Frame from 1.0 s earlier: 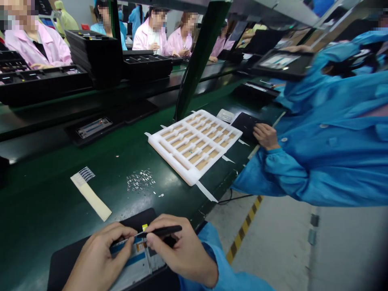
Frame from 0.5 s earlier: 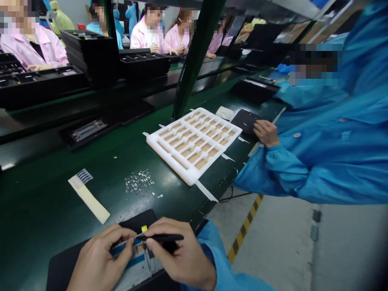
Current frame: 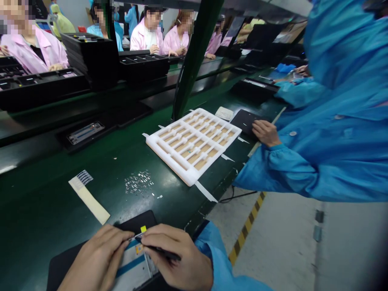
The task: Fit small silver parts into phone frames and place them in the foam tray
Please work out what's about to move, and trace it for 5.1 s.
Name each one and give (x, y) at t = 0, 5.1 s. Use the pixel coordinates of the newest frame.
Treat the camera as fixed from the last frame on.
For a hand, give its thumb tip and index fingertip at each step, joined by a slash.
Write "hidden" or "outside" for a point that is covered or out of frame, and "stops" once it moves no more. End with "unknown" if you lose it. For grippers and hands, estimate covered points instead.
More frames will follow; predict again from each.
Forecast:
black tweezers: (160, 251) (187, 210)
phone frame with blue strips: (135, 265) (117, 115)
left hand: (131, 241)/(138, 237) (112, 125)/(103, 123)
right hand: (147, 250)/(137, 247) (194, 206)/(174, 206)

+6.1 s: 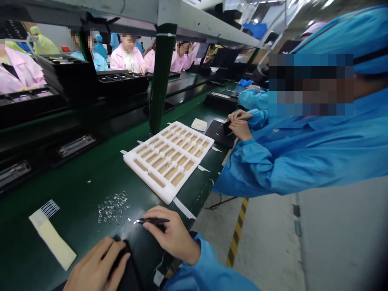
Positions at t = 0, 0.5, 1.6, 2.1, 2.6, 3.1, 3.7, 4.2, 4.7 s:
black tweezers: (153, 221) (149, 216) (139, 213) (157, 214) (153, 217) (150, 216) (142, 208) (150, 213) (145, 205)
left hand: (127, 257)/(128, 249) (123, 249)/(123, 228) (122, 245)/(122, 221) (123, 245)/(124, 221) (123, 245)/(123, 220) (123, 245)/(122, 220) (123, 243)/(123, 218) (122, 241)/(125, 218) (122, 241)/(124, 214)
right hand: (145, 224)/(141, 221) (136, 220)/(136, 221) (127, 214)/(130, 217) (145, 215)/(144, 214) (143, 218)/(139, 219) (141, 218)/(138, 218) (129, 209)/(132, 212) (138, 217)/(137, 215) (134, 208)/(135, 211)

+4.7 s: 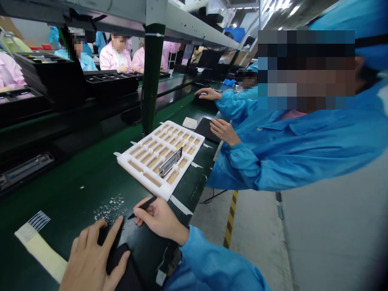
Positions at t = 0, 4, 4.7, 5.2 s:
black tweezers: (142, 207) (142, 217) (143, 226) (143, 251)
phone frame with blue strips: (171, 162) hidden hidden outside
right hand: (132, 211)/(133, 214) (128, 219)/(132, 222) (128, 228)/(129, 229) (128, 259)/(126, 262)

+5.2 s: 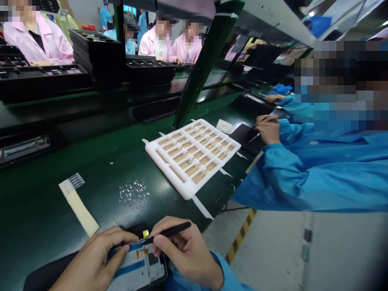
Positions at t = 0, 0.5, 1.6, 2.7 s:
black tweezers: (169, 232) (159, 234) (164, 243) (172, 224)
phone frame with blue strips: (136, 267) (135, 268) (137, 267) (128, 268)
left hand: (132, 242)/(143, 239) (129, 245)/(140, 238) (135, 243)/(139, 240) (78, 186)/(76, 185)
right hand: (154, 233)/(150, 236) (146, 238)/(142, 243) (149, 244)/(142, 242) (158, 220)/(153, 224)

